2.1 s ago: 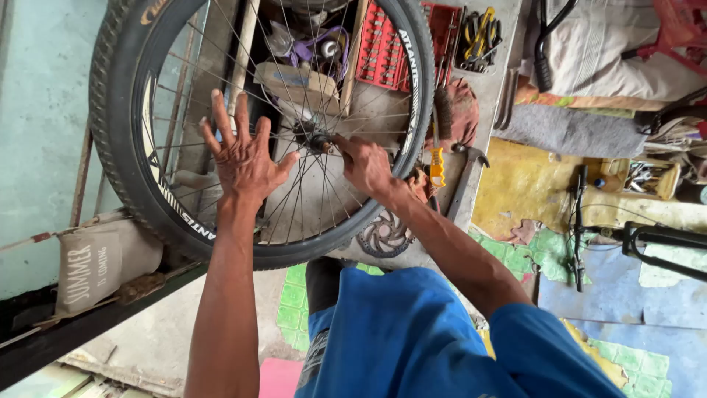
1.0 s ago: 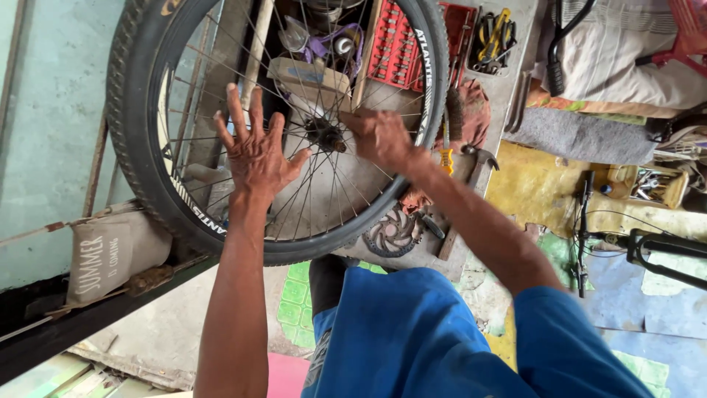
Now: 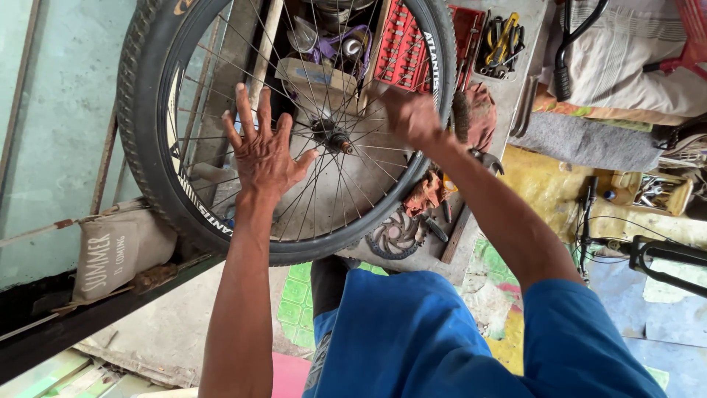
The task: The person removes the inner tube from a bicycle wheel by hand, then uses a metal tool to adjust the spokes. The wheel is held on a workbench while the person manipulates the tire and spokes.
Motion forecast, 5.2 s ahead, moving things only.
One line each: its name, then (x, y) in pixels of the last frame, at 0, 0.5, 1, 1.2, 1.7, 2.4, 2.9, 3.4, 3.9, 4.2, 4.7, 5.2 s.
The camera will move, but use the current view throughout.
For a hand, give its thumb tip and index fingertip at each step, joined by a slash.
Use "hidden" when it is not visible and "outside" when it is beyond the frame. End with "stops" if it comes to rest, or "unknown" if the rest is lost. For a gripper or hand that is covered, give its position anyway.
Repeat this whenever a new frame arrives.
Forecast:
bicycle wheel with black tire: (295, 104) (294, 103) (292, 105) (292, 107) (293, 107) (319, 101) (335, 103) (333, 97) (334, 98) (335, 100) (326, 99) (320, 98)
small brownish hand tool: (373, 88) (355, 119) (377, 124) (377, 129) (371, 130) (335, 148) (348, 159) (343, 145) (317, 113) (295, 73) (355, 153) (373, 130)
left hand: (317, 153)/(291, 123) (317, 154)/(289, 122) (314, 154)/(287, 123) (314, 155)/(286, 125) (312, 154)/(284, 122) (271, 112)/(232, 68) (292, 93)/(254, 48) (285, 100)/(254, 65) (257, 88)/(238, 42) (259, 86)/(206, 22) (258, 89)/(202, 21) (246, 92)/(187, 24)
right hand: (386, 102)/(372, 85) (371, 138)/(355, 117) (381, 141)/(373, 121) (388, 144)/(374, 123) (381, 147)/(368, 123) (350, 165)/(334, 145) (353, 169)/(338, 150) (352, 163)/(339, 150) (322, 130)/(313, 111) (301, 94)/(292, 64) (360, 160)/(353, 153) (372, 139)/(367, 118)

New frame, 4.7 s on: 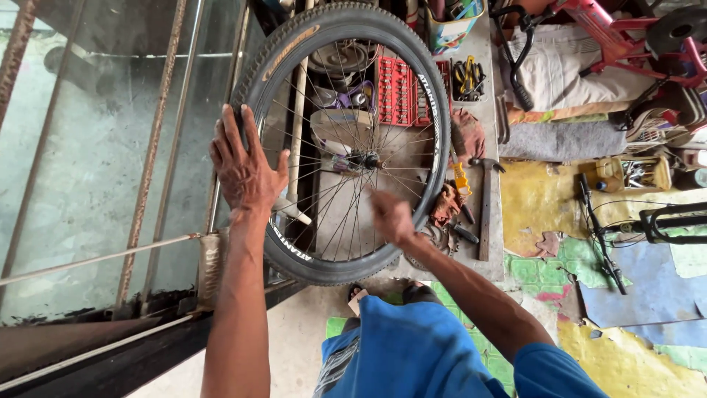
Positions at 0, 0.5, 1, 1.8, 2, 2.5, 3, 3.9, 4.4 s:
bicycle wheel with black tire: (342, 147) (337, 148) (333, 146) (336, 146) (337, 144) (346, 149) (335, 150) (336, 158) (338, 161)
small brownish hand tool: (371, 191) (382, 170) (405, 182) (411, 209) (405, 182) (413, 212) (433, 224) (408, 160) (340, 63)
left hand: (285, 152)/(241, 107) (275, 156)/(231, 111) (271, 155)/(224, 109) (275, 155)/(227, 108) (277, 155)/(229, 108) (290, 148)/(246, 104) (285, 143)/(243, 101) (271, 154)/(215, 115) (271, 164)/(214, 124)
right hand: (377, 197)/(370, 191) (382, 179)/(374, 162) (404, 193)/(399, 172) (408, 207)/(404, 193) (402, 189)/(400, 169) (406, 213)/(404, 208) (428, 223)/(425, 209) (410, 171)/(407, 154) (354, 76)/(334, 61)

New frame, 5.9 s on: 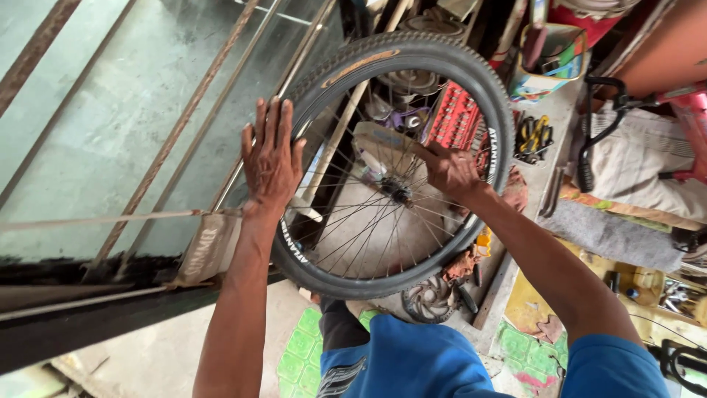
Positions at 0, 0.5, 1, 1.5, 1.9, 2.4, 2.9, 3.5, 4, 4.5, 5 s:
small brownish hand tool: (418, 150) (421, 125) (432, 105) (419, 169) (434, 88) (447, 124) (417, 157) (421, 156) (465, 119) (470, 133) (461, 164)
left hand: (299, 140)/(287, 104) (278, 173)/(278, 144) (291, 168)/(278, 139) (287, 167)/(277, 139) (286, 164)/(276, 137) (284, 163)/(272, 137) (282, 164)/(270, 138) (284, 165)/(271, 139) (282, 165)/(269, 138) stops
right hand: (435, 159)/(415, 147) (440, 142)/(421, 128) (449, 114)/(434, 98) (435, 180)/(414, 166) (448, 95)/(425, 79) (452, 144)/(438, 121) (428, 175)/(415, 155) (432, 176)/(420, 152) (474, 137)/(462, 116) (479, 145)/(465, 127) (460, 165)/(448, 150)

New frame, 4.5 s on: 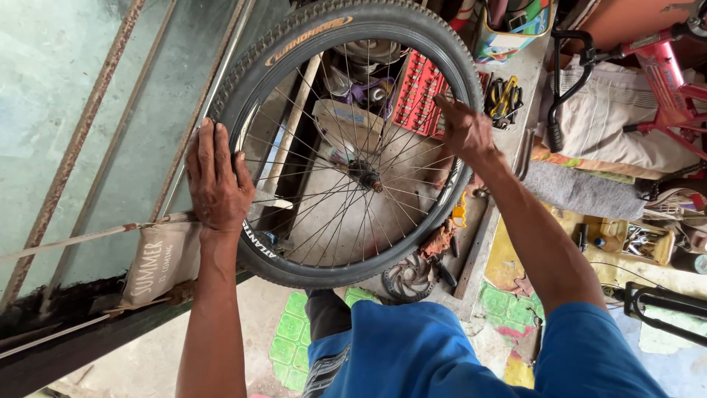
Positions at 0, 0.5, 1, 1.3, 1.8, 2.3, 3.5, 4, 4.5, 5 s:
small brownish hand tool: (440, 99) (433, 134) (392, 158) (417, 150) (409, 149) (401, 150) (443, 156) (396, 181) (398, 182) (420, 186)
left hand: (240, 153)/(221, 124) (237, 153)/(218, 125) (234, 154)/(216, 126) (232, 154)/(212, 126) (230, 153)/(208, 126) (229, 153)/(207, 126) stops
right hand: (449, 111)/(434, 94) (432, 135)/(418, 120) (402, 173)/(391, 156) (421, 161)/(408, 141) (414, 160)/(409, 139) (404, 165)/(400, 146) (447, 166)/(438, 149) (399, 200)/(396, 176) (398, 192)/(394, 173) (415, 198)/(415, 174)

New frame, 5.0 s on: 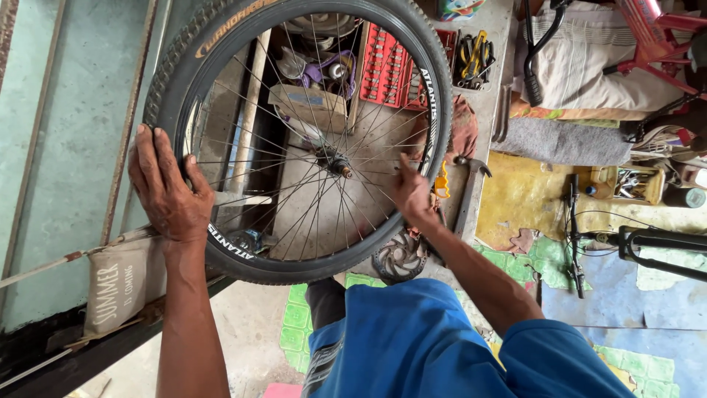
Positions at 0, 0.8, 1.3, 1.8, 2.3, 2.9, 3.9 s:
small brownish hand tool: (403, 160) (398, 185) (374, 183) (373, 192) (388, 202) (359, 189) (375, 186)
left hand: (189, 157)/(158, 130) (188, 155)/(159, 130) (187, 155)/(158, 129) (189, 153)/(159, 128) (194, 153)/(164, 127) (197, 152)/(166, 125) (204, 150)/(176, 122)
right hand: (400, 173)/(397, 148) (401, 199)/(393, 178) (378, 200)/(370, 177) (372, 200)/(367, 188) (388, 211)/(384, 197) (377, 192)/(353, 188) (396, 191)/(371, 185)

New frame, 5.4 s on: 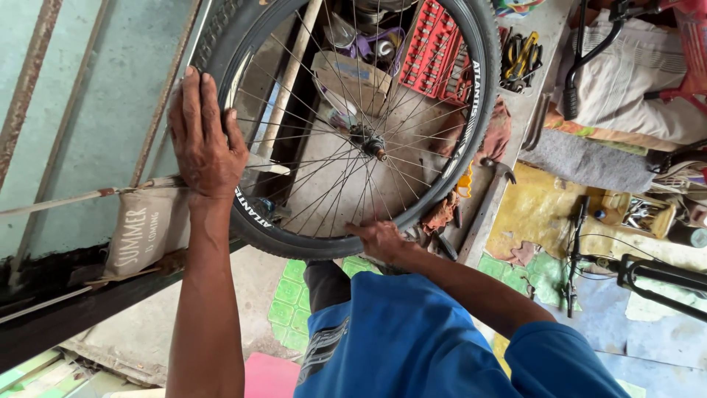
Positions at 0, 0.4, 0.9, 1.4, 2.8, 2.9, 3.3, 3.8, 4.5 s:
small brownish hand tool: (352, 228) (375, 167) (365, 181) (353, 191) (353, 165) (365, 171) (355, 160) (354, 171) (363, 174)
right hand: (361, 235)/(343, 221) (379, 178)/(374, 167) (373, 199)/(367, 178) (366, 204)/(352, 184) (372, 186)/(355, 166) (377, 185)/(364, 168) (372, 185)/(360, 165) (353, 182)/(348, 160) (373, 196)/(358, 169)

